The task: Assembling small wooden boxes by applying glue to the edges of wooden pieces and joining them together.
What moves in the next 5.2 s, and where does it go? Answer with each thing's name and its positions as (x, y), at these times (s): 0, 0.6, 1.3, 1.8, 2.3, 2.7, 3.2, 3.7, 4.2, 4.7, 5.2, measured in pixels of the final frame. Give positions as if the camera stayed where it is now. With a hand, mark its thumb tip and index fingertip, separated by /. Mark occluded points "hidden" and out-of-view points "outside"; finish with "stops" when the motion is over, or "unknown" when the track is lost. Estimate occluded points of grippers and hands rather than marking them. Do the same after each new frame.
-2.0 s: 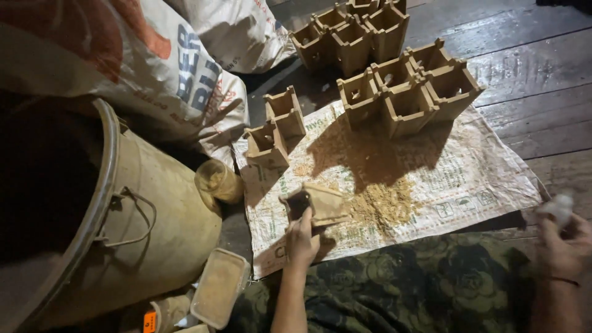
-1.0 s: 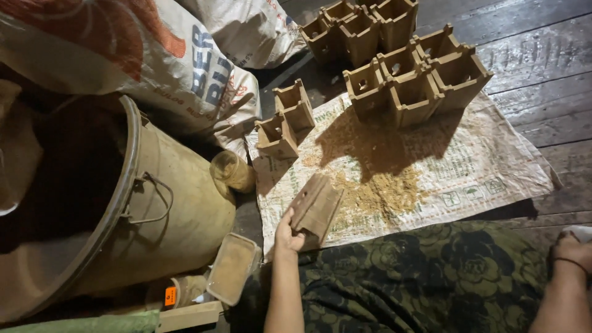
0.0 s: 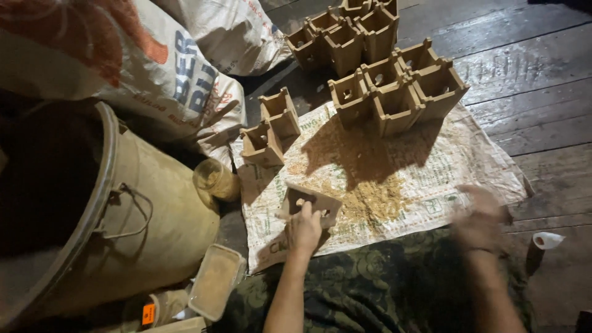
tapered wooden box: (310, 205) (325, 204) (329, 205) (333, 213) (334, 213) (341, 213) (347, 211) (350, 210) (352, 208) (350, 204) (352, 210)
left hand: (316, 214)/(311, 218) (347, 217)/(340, 217) (322, 198)/(299, 185) (322, 207)/(308, 188) (321, 204)/(315, 179) (322, 205)/(321, 180) (327, 203)/(326, 178) (330, 203)/(322, 177) (333, 202)/(324, 175) (335, 196)/(331, 176) (333, 203)/(326, 183)
right hand: (460, 206)/(461, 190) (402, 197)/(397, 189) (404, 201)/(403, 199) (400, 208)/(400, 205) (377, 201)/(378, 197) (362, 198)/(361, 195) (366, 195)/(368, 192) (363, 196)/(365, 185) (364, 191)/(367, 181) (380, 190)/(377, 185) (392, 209)/(394, 210)

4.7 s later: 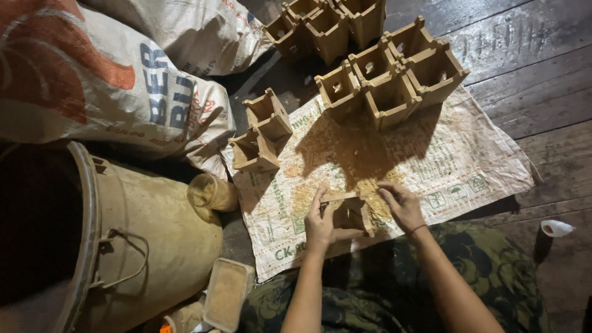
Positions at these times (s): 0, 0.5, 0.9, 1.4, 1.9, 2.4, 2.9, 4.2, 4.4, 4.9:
tapered wooden box: (349, 215) (352, 218) (354, 214) (357, 215) (363, 215) (361, 207) (352, 201) (344, 207) (345, 210) (346, 214)
left hand: (333, 208)/(326, 186) (331, 212)/(322, 192) (337, 211)/(327, 193) (348, 207)/(342, 185) (348, 210)/(344, 184) (348, 203)/(339, 182) (339, 197)/(327, 179) (329, 202)/(319, 184) (329, 203)/(319, 186) (332, 207)/(323, 190)
right hand: (379, 192)/(376, 186) (393, 202)/(395, 204) (386, 190)/(386, 191) (351, 199)/(350, 197) (355, 197)/(348, 189) (364, 180)/(363, 178) (408, 210)/(408, 203) (376, 216)/(371, 217) (386, 231)/(375, 225) (384, 231)/(375, 225)

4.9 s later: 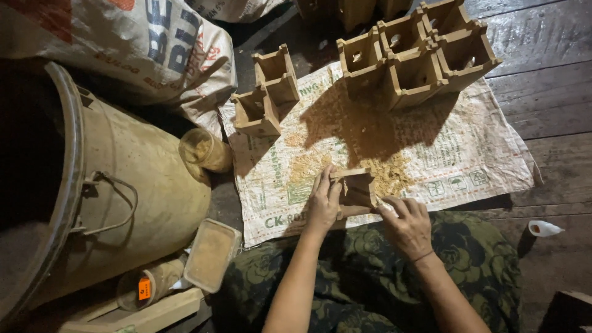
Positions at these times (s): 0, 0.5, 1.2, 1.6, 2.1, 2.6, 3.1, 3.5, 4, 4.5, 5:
tapered wooden box: (353, 192) (354, 190) (361, 190) (360, 185) stops
left hand: (340, 184)/(332, 165) (339, 183)/(332, 164) (348, 188)/(342, 173) (346, 179)/(338, 160) stops
right hand: (386, 214)/(379, 207) (394, 211)/(384, 211) (401, 192)/(402, 191) (392, 199)/(389, 196) (353, 211)/(354, 210) (347, 209)/(348, 200) (346, 201)/(348, 195) (398, 193)/(399, 189) (401, 191)/(401, 190) (354, 209)/(355, 209) (344, 209)/(344, 200)

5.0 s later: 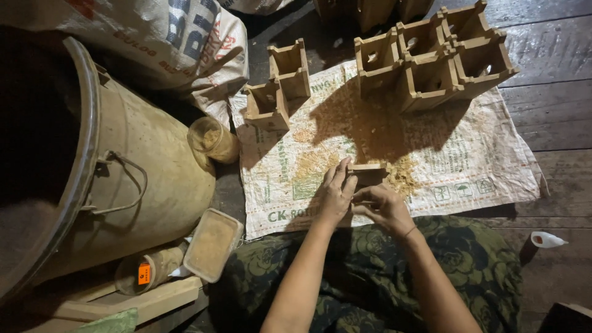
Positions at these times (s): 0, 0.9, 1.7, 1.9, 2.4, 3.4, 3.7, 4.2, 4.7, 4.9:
tapered wooden box: (368, 182) (351, 186) (350, 187) (353, 188) (354, 188) (356, 189) (356, 189) (357, 189) (360, 190) (361, 191)
small white glue bottle: (547, 240) (547, 240) (473, 203) (424, 208) (403, 214) (399, 214) (398, 215) (408, 205) (399, 184) (396, 182)
left hand: (356, 179)/(351, 160) (335, 178)/(329, 161) (336, 179)/(328, 160) (340, 180)/(332, 162) (343, 180)/(335, 161) (345, 181)/(337, 162) stops
right hand: (351, 208)/(351, 200) (532, 251)/(556, 252) (469, 214)/(474, 200) (421, 216)/(427, 204) (404, 219)/(404, 208) (402, 220)/(399, 209) (404, 219)/(400, 210) (411, 210)/(412, 201) (400, 185)/(404, 179) (395, 183)/(399, 177)

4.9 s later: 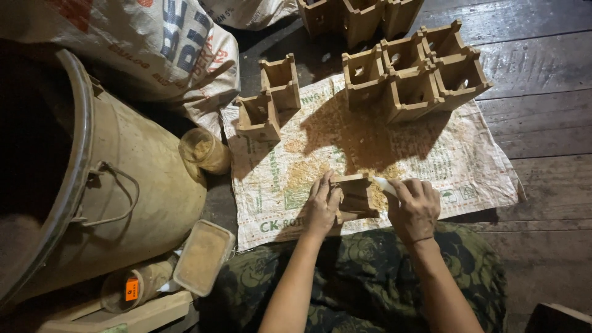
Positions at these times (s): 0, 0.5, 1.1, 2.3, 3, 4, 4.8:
tapered wooden box: (353, 197) (353, 198) (354, 198) (355, 199) (356, 199) (350, 184) (349, 184)
small white glue bottle: (387, 187) (383, 187) (388, 188) (355, 190) (358, 191) (363, 206) (360, 209)
right hand: (386, 188)/(389, 182) (382, 190)/(387, 184) (389, 191)/(392, 185) (365, 201)/(358, 187) (366, 198)/(363, 189) (364, 210)/(366, 199) (363, 213)/(362, 205)

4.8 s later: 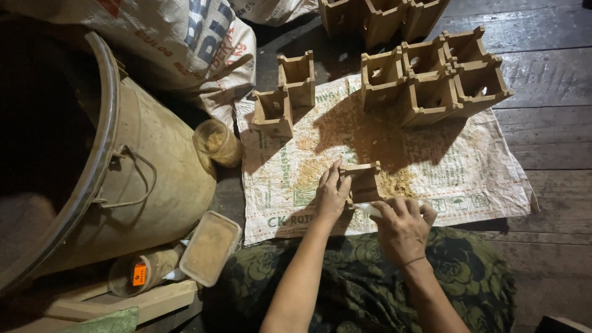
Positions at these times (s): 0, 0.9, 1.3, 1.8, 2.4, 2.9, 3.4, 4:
tapered wooden box: (362, 185) (360, 184) (360, 185) (357, 185) (344, 191) (341, 187) (327, 181) (335, 182)
small white glue bottle: (372, 210) (359, 174) (360, 173) (407, 185) (451, 210) (443, 204) stops
left hand: (349, 180)/(342, 163) (353, 178)/(345, 159) (354, 177)/(346, 158) (349, 181)/(341, 162) (315, 190)/(315, 182) (347, 203)/(349, 204) (315, 205)/(314, 200) (320, 205)/(318, 205)
right hand: (375, 215)/(375, 206) (363, 181)/(364, 172) (364, 179)/(365, 171) (401, 191)/(411, 184) (448, 210)/(458, 206) (437, 208)/(447, 203) stops

